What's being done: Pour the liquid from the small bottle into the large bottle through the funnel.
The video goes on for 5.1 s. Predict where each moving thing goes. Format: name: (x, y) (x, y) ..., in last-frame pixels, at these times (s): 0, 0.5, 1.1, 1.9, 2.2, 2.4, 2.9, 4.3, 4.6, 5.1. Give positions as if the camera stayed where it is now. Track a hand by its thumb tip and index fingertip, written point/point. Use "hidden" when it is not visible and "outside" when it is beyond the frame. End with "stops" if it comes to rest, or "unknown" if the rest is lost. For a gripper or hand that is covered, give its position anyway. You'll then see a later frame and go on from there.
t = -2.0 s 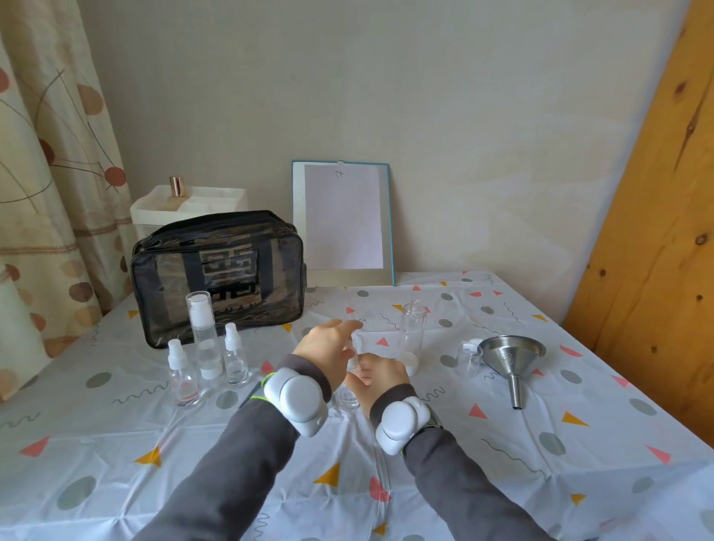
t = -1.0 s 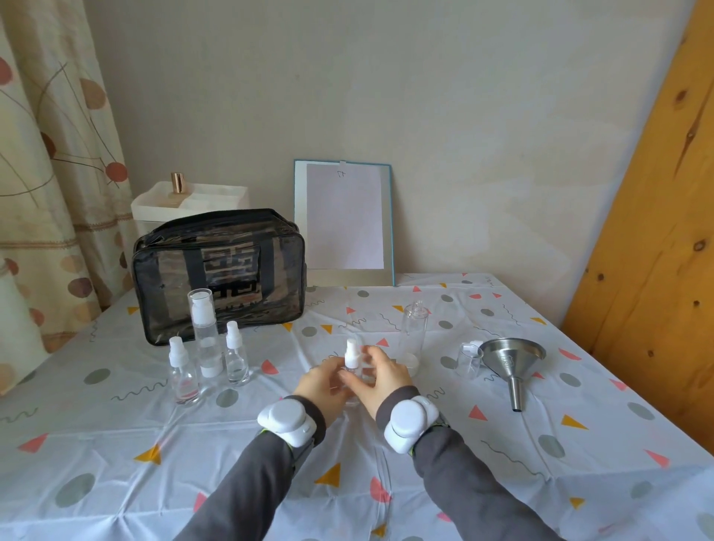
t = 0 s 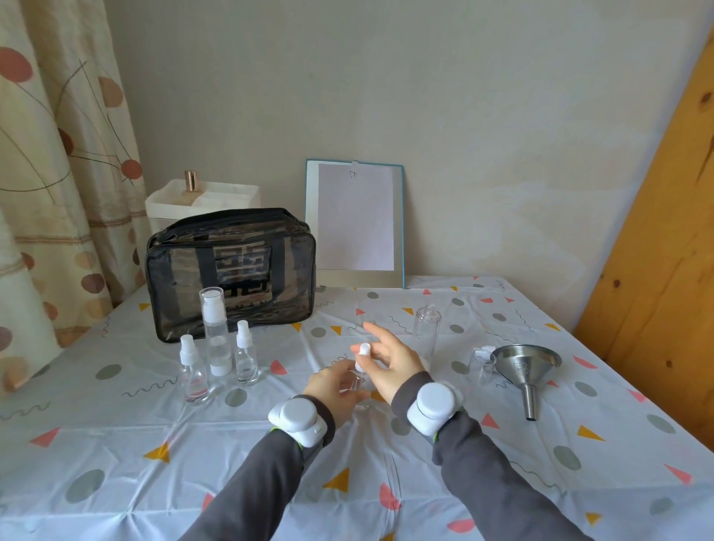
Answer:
small clear spray bottle: (360, 378) (360, 380) (361, 378) (360, 379) (359, 379) (359, 379) (358, 378) (359, 380) (360, 381) (346, 371)
right hand: (353, 352)/(356, 328) (357, 354)/(359, 329) (353, 360)/(357, 348) (344, 366)/(368, 338) (365, 341)/(367, 335) (369, 341)/(372, 330) (347, 357)/(356, 337) (353, 367)/(355, 352) (353, 368)/(356, 351) (383, 386)/(391, 364)

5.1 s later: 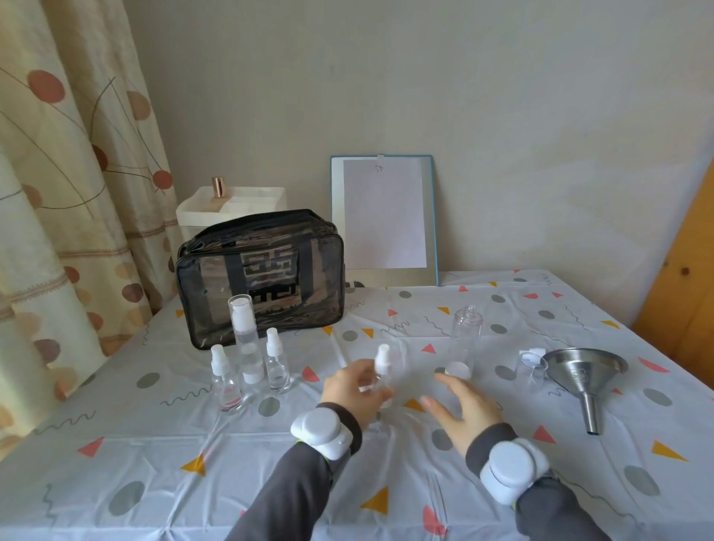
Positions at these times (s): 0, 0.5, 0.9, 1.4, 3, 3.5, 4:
small clear spray bottle: (382, 379) (324, 337) (325, 338) (328, 343) stops
tall clear bottle with white base: (463, 344) (463, 344) (463, 344) (463, 344) (408, 398) (412, 401) (407, 398)
left hand: (391, 386)/(383, 367) (328, 336)/(317, 336) (333, 347)/(307, 332) (457, 364)/(431, 329) (421, 406)/(402, 388) stops
right hand: (422, 395)/(429, 370) (432, 416)/(432, 396) (434, 419)/(435, 404) (433, 422)/(428, 414) (441, 413)/(438, 398) (521, 342)/(527, 343) (495, 324)/(508, 333)

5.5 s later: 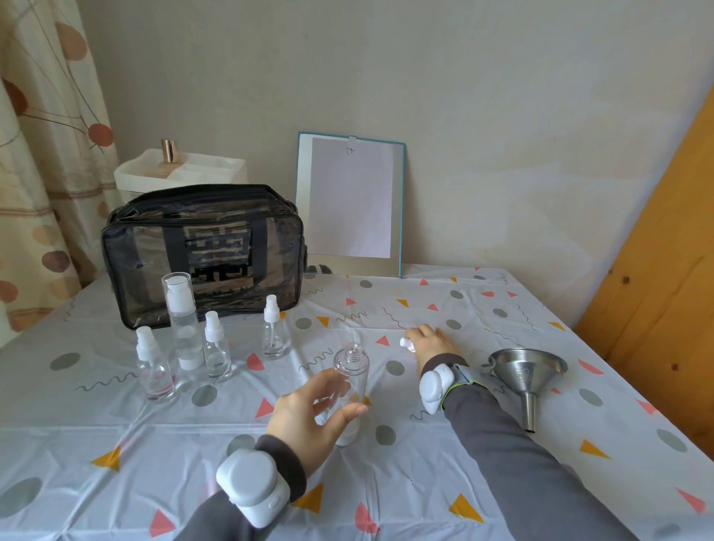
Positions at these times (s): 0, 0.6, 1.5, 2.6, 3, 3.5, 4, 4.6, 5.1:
white pump head: (408, 344) (381, 309) (352, 339) (354, 340) (351, 347) (351, 347) (348, 351) (351, 347) (352, 343)
right hand: (421, 353)/(409, 332) (371, 315)/(377, 301) (345, 350)/(342, 321) (341, 338)/(370, 300) (371, 350)/(375, 329) (374, 359)/(379, 333) (354, 373)/(367, 336) (359, 352)/(375, 314) (339, 350)/(364, 313)

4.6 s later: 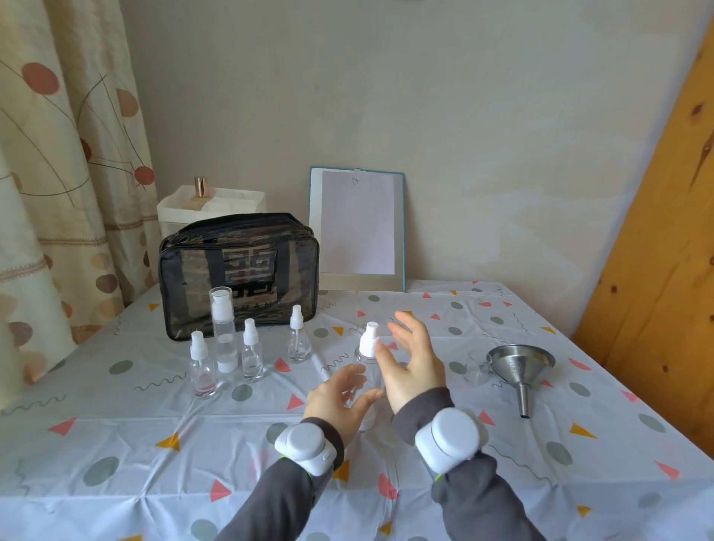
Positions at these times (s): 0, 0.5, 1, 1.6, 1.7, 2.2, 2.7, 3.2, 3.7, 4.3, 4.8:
clear plastic cap: (476, 371) (476, 371) (476, 371) (439, 368) (433, 368) (406, 366) (402, 368) (410, 343) (399, 317) (370, 330) (370, 332)
right hand: (377, 342)/(387, 312) (359, 343)/(378, 314) (387, 338)/(393, 322) (474, 364)/(479, 353) (474, 367)/(475, 358) (412, 364)/(398, 354) (395, 381)/(397, 357) (393, 343)/(404, 338) (374, 317)/(396, 293) (350, 346)/(362, 312) (351, 345)/(365, 313)

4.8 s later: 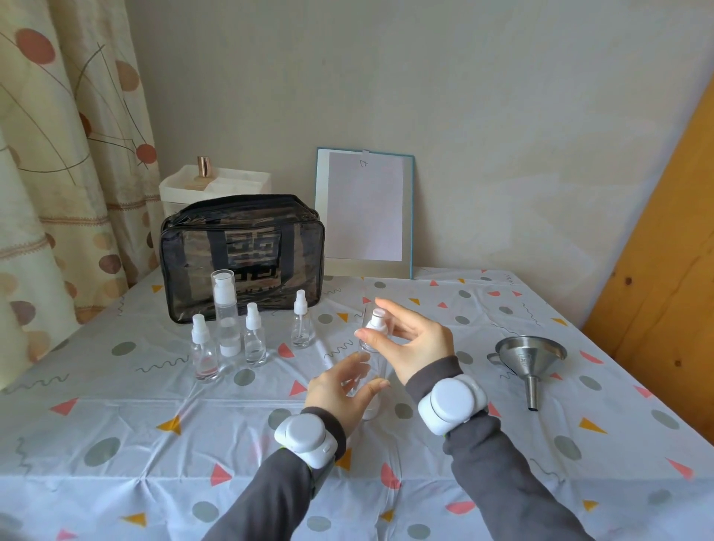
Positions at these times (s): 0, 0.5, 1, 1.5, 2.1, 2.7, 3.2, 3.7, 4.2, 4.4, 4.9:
tall clear bottle with white base: (371, 375) (371, 376) (373, 373) (375, 375) (383, 374) (447, 332) (456, 297) (452, 292) stops
white pump head: (377, 323) (377, 323) (379, 324) (380, 326) (388, 326) (459, 290) (469, 264) (460, 262) stops
clear plastic cap: (377, 320) (375, 321) (378, 319) (381, 321) (389, 318) (460, 285) (470, 260) (461, 258) stops
left hand: (388, 379)/(371, 353) (383, 376)/(363, 347) (385, 373)/(372, 329) (388, 370)/(378, 336) (384, 387)/(384, 358) (407, 344)/(406, 323) (404, 350)/(399, 350) stops
right hand: (356, 332)/(372, 300) (353, 331)/(370, 300) (369, 335)/(372, 301) (363, 333)/(368, 301) (368, 378)/(378, 345) (436, 330)/(448, 321) (446, 297)/(459, 292) (443, 293)/(457, 290) (441, 297)/(461, 289) (446, 297)/(477, 280) (522, 336)/(521, 334)

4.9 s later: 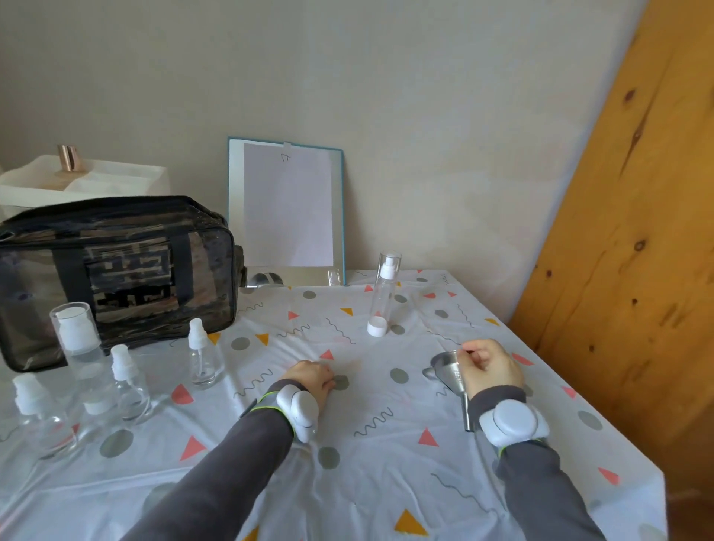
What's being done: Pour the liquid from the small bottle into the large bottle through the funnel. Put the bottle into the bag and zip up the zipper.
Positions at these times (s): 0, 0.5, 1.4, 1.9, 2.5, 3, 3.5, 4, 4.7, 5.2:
steel funnel: (453, 374) (470, 381) (443, 312) (434, 319) (432, 322) (432, 322) (432, 322) (432, 322) (432, 322) hidden
black see-through toiletry bag: (112, 281) (112, 281) (112, 281) (112, 281) (112, 281) (112, 281) (112, 281) (127, 278) (168, 207) (287, 250)
left hand: (333, 374)/(331, 375) (397, 396)/(397, 380) (402, 400)/(394, 390) (401, 400)/(393, 388) (378, 387)/(378, 383) (154, 243)/(122, 178) (151, 249)/(111, 204) (149, 263)/(121, 227) (163, 167)/(166, 136) (272, 181)/(284, 143)
right hand: (461, 352)/(459, 350) (465, 400)/(472, 423) (440, 330)/(440, 347) (436, 336)/(437, 355) (378, 366)/(373, 362) (287, 358)/(276, 359) (271, 342)/(259, 343) (266, 339)/(256, 342) (270, 275)/(270, 246) (346, 242)/(363, 160)

